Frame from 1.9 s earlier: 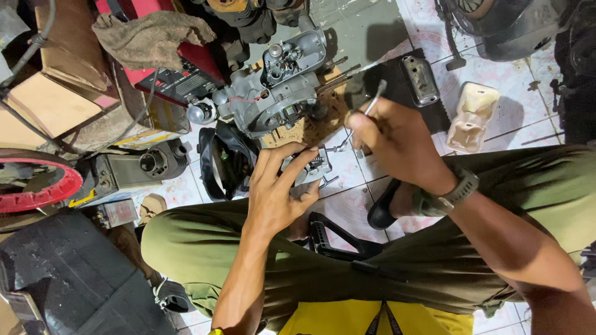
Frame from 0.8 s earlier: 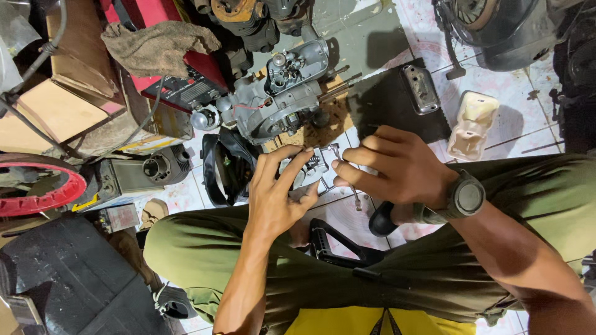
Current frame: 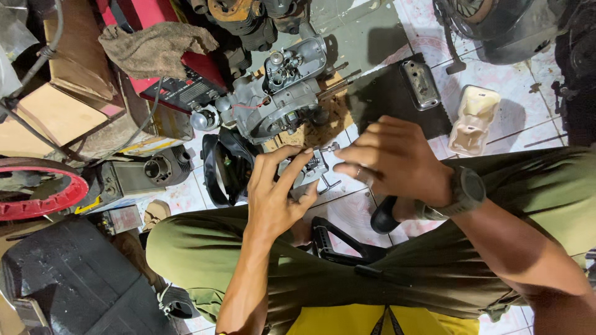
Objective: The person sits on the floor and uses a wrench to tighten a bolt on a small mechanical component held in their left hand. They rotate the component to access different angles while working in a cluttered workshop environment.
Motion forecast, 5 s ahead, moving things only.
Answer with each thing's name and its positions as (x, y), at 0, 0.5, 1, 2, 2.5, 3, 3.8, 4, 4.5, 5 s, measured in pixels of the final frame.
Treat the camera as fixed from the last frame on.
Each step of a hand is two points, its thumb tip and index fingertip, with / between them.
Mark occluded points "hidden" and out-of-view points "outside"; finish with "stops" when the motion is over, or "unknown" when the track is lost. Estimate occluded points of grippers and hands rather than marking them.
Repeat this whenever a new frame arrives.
silver combination wrench: (349, 163) (364, 118) (358, 173) (364, 121) (379, 159) (350, 181) (381, 107) (373, 158) (347, 179) (362, 124)
right hand: (341, 164)/(338, 157) (358, 115)/(353, 146) (347, 172)/(343, 164) (357, 125)/(357, 148) (363, 162)/(356, 151) (339, 173)/(334, 168) (371, 103)/(364, 126) (358, 163)/(350, 148) (336, 170)/(330, 166) (351, 130)/(351, 139)

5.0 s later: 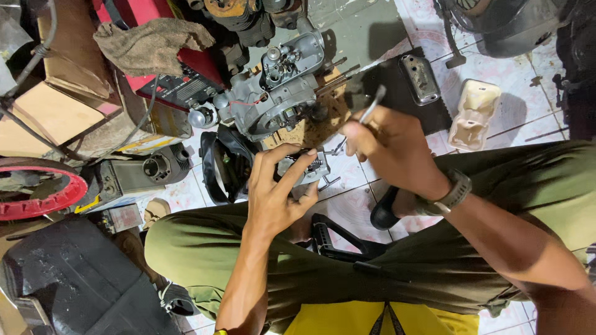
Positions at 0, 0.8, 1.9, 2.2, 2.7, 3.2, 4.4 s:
silver combination wrench: (359, 120) (354, 173) (368, 109) (381, 148) (348, 169) (341, 166) (376, 104)
left hand: (312, 178)/(316, 153) (312, 179)/(304, 149) (312, 180)/(308, 164) (311, 179)/(293, 143) (314, 185)/(298, 146) (312, 183)/(296, 144) (319, 187)/(314, 155)
right hand: (348, 126)/(349, 136) (341, 177)/(338, 167) (362, 101)/(347, 127) (357, 141)/(351, 128) (335, 164)/(329, 154) (340, 157)/(325, 155) (370, 101)/(358, 122)

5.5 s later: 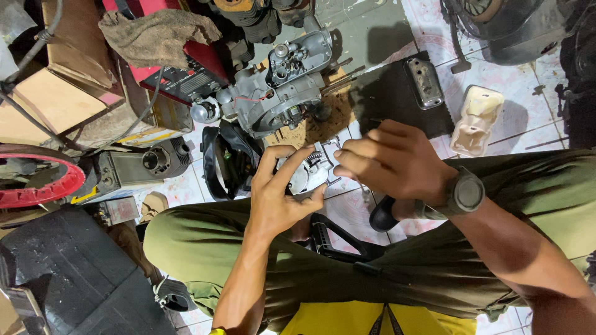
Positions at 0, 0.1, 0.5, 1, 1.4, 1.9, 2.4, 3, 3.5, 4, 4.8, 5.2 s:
silver combination wrench: (353, 167) (362, 159) (371, 113) (370, 167) (360, 162) (370, 116) (365, 166) (372, 118) (386, 152) (363, 166) (391, 139) (362, 173)
left hand: (320, 183)/(311, 148) (319, 183)/(314, 152) (322, 180)/(324, 156) (317, 177)/(313, 149) (318, 176)/(317, 151) (322, 177)/(324, 155) (320, 174)/(319, 151) (323, 176)/(323, 155) (321, 175)/(320, 152) stops
right hand: (341, 166)/(337, 160) (349, 160)/(343, 149) (366, 108)/(359, 132) (347, 170)/(349, 160) (347, 169)/(343, 155) (365, 109)/(359, 140) (352, 168)/(347, 158) (365, 114)/(360, 140) (367, 158)/(360, 147) (353, 169)/(349, 159) (372, 140)/(362, 136) (351, 174)/(348, 161)

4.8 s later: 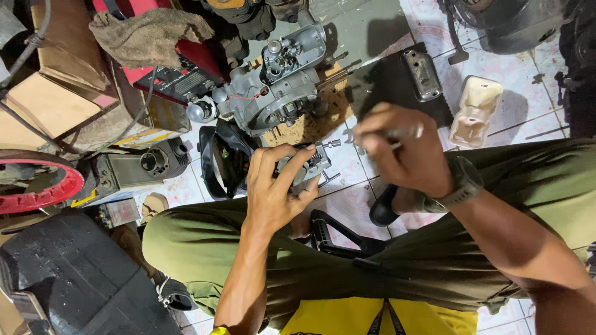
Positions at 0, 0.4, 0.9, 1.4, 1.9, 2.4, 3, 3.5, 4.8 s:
silver combination wrench: (385, 134) (355, 170) (365, 113) (385, 136) (356, 168) (372, 116) (392, 115) (369, 115) (364, 123)
small grey metal housing with spring and bolt: (303, 166) (302, 164) (307, 168) (302, 165) (303, 164) (304, 166) (313, 168) (312, 184) (311, 181)
left hand: (316, 173)/(314, 150) (316, 171)/(313, 148) (320, 175)/(319, 153) (315, 172)/(310, 148) (315, 171)/(311, 147) (316, 172)/(314, 152) (304, 186)/(300, 145) (285, 184)/(329, 154) (284, 179)/(333, 153)
right hand: (365, 136)/(355, 132) (344, 171)/(341, 158) (358, 106)/(351, 135) (368, 138)/(356, 134) (343, 167)/(341, 156) (364, 118)/(354, 132) (385, 114)/(369, 106) (367, 117)/(348, 115) (352, 126)/(340, 120)

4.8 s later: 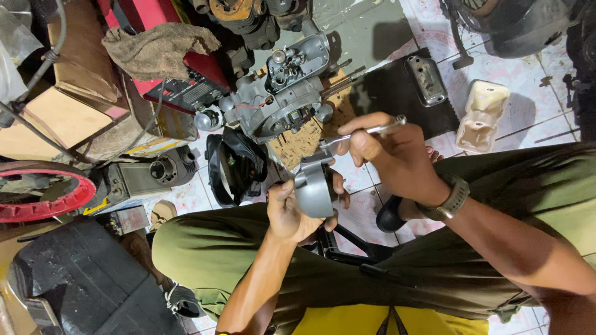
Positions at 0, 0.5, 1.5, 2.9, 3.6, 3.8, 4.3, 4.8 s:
silver combination wrench: (364, 132) (347, 166) (351, 166) (363, 148) (376, 153) (357, 165) (357, 162) (364, 118)
small grey metal housing with spring and bolt: (314, 189) (326, 180) (310, 171) (315, 178) (313, 175) stops
left hand: (287, 187)/(336, 161) (332, 189)/(313, 152) (330, 178)/(306, 144) (331, 189)/(315, 156) (326, 184)/(309, 160) (323, 181)/(301, 170) (320, 182)/(300, 179) (323, 183)/(313, 181)
right hand: (352, 136)/(340, 129) (334, 165)/(331, 153) (348, 160)/(334, 156) (352, 153)/(340, 142) (363, 159)/(356, 147) (343, 168)/(340, 160) (345, 166)/(338, 154) (362, 108)/(351, 138)

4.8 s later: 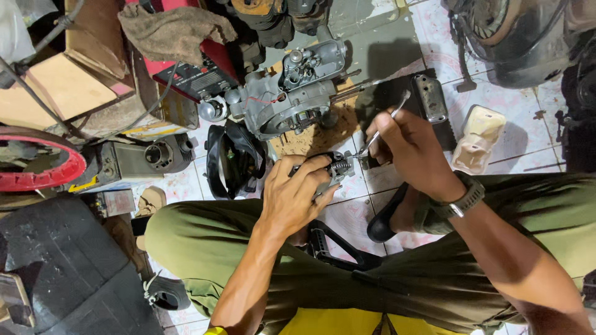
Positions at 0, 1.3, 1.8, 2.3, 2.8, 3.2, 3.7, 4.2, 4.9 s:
silver combination wrench: (384, 124) (385, 124) (403, 144) (377, 172) (395, 120) (398, 161) (376, 173) (392, 121) (407, 128)
left hand: (335, 183)/(326, 180) (336, 183)/(326, 179) (336, 179)/(323, 175) (335, 178)/(319, 173) (338, 180)/(325, 176) (335, 178)/(319, 171) (337, 179)/(320, 173) (339, 181)/(324, 176) (335, 178)/(318, 171)
right hand: (384, 114)/(367, 142) (384, 116)/(367, 136) (388, 141)/(376, 139) (370, 168)/(364, 160) (394, 109)/(378, 135) (385, 162)/(376, 152) (365, 173)/(363, 163) (394, 108)/(377, 138) (403, 129)/(385, 120)

